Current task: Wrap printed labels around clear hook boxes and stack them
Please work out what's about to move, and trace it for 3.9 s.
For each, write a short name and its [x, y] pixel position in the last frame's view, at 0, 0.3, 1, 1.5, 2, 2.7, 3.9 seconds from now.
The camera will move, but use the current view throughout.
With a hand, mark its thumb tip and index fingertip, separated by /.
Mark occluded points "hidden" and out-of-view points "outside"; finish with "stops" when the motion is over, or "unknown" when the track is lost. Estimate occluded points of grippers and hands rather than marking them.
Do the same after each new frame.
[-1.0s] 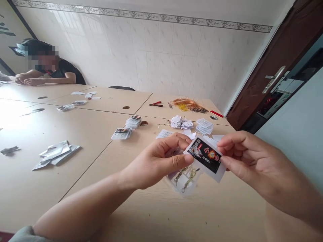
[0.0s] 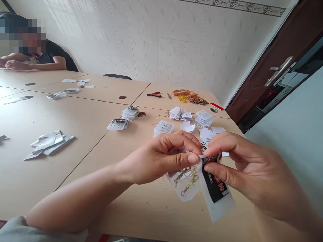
clear plastic hook box: [184, 181] [186, 180] [185, 178] [185, 177] [185, 177] [186, 177] [182, 168]
black printed label: [215, 178] [217, 182] [214, 178] [213, 176] [214, 179] [214, 179] [207, 174]
white label backing paper: [217, 190] [221, 196] [217, 190] [217, 186] [217, 191] [218, 190] [209, 183]
left hand: [202, 160]/[201, 167] [206, 162]/[206, 167] [206, 156]/[199, 167] [206, 153]/[197, 164] [207, 155]/[198, 166] [207, 156]/[198, 164] [202, 147]/[193, 155]
right hand: [204, 162]/[207, 161] [203, 162]/[206, 163] [209, 157]/[211, 167] [209, 156]/[209, 166] [208, 157]/[210, 169] [208, 157]/[207, 169] [204, 153]/[200, 162]

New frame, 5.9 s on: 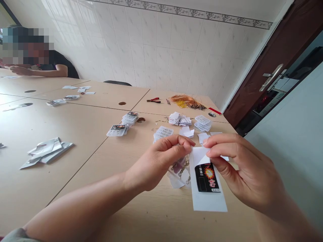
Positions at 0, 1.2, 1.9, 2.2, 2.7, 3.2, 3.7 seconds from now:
clear plastic hook box: [181, 168] [179, 151] [190, 144] [188, 141] [190, 151] [204, 142] [221, 132]
black printed label: [207, 177] [205, 150] [263, 143] [267, 138] [240, 150] [248, 138] [256, 127]
white label backing paper: [208, 183] [200, 151] [258, 151] [263, 151] [232, 155] [241, 142] [248, 131]
left hand: [194, 143]/[187, 152] [183, 130]/[179, 140] [192, 150]/[186, 124] [185, 141]/[179, 130] [187, 144]/[183, 129] [178, 125]/[182, 126] [168, 142]/[166, 129]
right hand: [212, 155]/[208, 160] [204, 155]/[200, 132] [260, 127]/[247, 129] [259, 129]/[247, 127] [235, 139]/[231, 138] unknown

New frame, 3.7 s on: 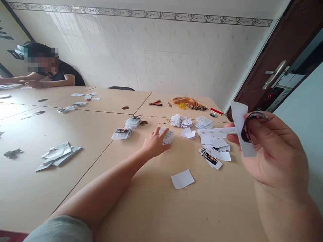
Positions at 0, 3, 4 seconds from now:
clear plastic hook box: [217, 132] [259, 107] outside
black printed label: [249, 126] [297, 112] outside
white label backing paper: [242, 130] [289, 105] outside
stack of unlabelled clear hook boxes: [166, 137] [163, 147] [163, 147]
left hand: [170, 144]/[168, 131] [194, 142]/[195, 135] [216, 139]/[214, 137]
right hand: [247, 117]/[250, 116] [316, 104]/outside outside

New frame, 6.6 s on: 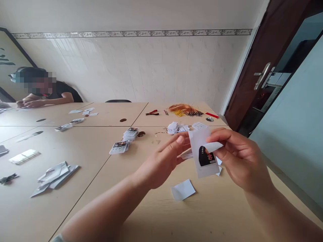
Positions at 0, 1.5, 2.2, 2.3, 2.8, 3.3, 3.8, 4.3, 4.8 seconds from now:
clear plastic hook box: [189, 153] [192, 149] [185, 147] [186, 148] [185, 153] [187, 154] [188, 157] [185, 160] [187, 162]
black printed label: [208, 154] [229, 194] [240, 176] [237, 177] [200, 157] [205, 164] [203, 165] [203, 166] [203, 169]
white label backing paper: [203, 153] [214, 184] [235, 178] [236, 182] [208, 179] [208, 176] [214, 182] [214, 189] [216, 194]
left hand: [186, 136]/[198, 137] [185, 147]/[193, 140] [186, 146]/[179, 137] [187, 146]/[179, 135] [187, 153]/[195, 138] [183, 152]/[197, 142] [188, 154]/[194, 140] [192, 151]/[192, 148] [197, 156]/[196, 154]
right hand: [212, 145]/[209, 146] [226, 183]/[222, 183] [232, 151]/[231, 161] [229, 152]/[230, 163] [205, 155]/[200, 155] [203, 152]/[204, 160] [202, 152]/[208, 151] [202, 158]/[200, 158] [203, 162]/[205, 163]

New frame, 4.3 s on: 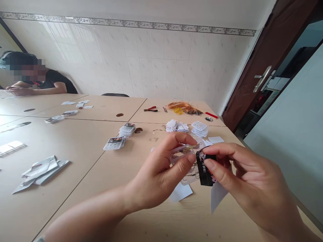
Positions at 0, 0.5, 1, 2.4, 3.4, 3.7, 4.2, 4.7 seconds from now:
black printed label: [206, 168] [205, 172] [205, 174] stops
white label backing paper: [219, 194] [220, 199] [220, 201] [215, 199] stops
left hand: [195, 151]/[195, 149] [200, 157]/[198, 154] [195, 157]/[198, 155] [195, 161]/[199, 156] [192, 161]/[198, 156] [193, 162]/[199, 154] [192, 160]/[197, 155] [192, 163]/[199, 155]
right hand: [206, 159]/[203, 159] [206, 164]/[208, 165] [201, 163]/[200, 162] [203, 170]/[198, 170] [202, 171]/[200, 168] [202, 169]/[197, 165] [203, 169]/[199, 168] [202, 170]/[199, 168]

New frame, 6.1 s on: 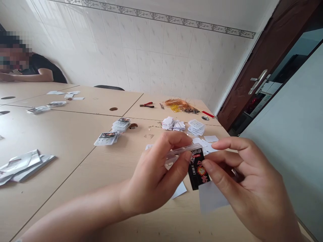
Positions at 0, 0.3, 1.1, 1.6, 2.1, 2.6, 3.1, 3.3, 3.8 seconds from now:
clear plastic hook box: [182, 156] [177, 152] [174, 147] [180, 153] [184, 153] [184, 160] [149, 114] [148, 126] [142, 142]
black printed label: [198, 169] [192, 160] [184, 152] [185, 146] [186, 145] [184, 151] [147, 108] [149, 122] [143, 140]
white label backing paper: [213, 196] [215, 190] [197, 191] [210, 191] [210, 187] [208, 186] [218, 166] [199, 181] [198, 200]
left hand: [187, 153]/[190, 149] [178, 150]/[184, 142] [185, 145]/[182, 137] [190, 136]/[190, 127] [195, 142]/[188, 136] [196, 150]/[187, 142] [155, 107]/[147, 107] [151, 112]/[152, 113] [146, 135]/[146, 133]
right hand: [204, 159]/[211, 151] [200, 153]/[204, 144] [199, 167]/[190, 168] [207, 160]/[203, 163] [200, 153]/[206, 149] [204, 152]/[207, 151] [205, 136]/[205, 130] [190, 155]/[189, 152] [185, 173]/[183, 173]

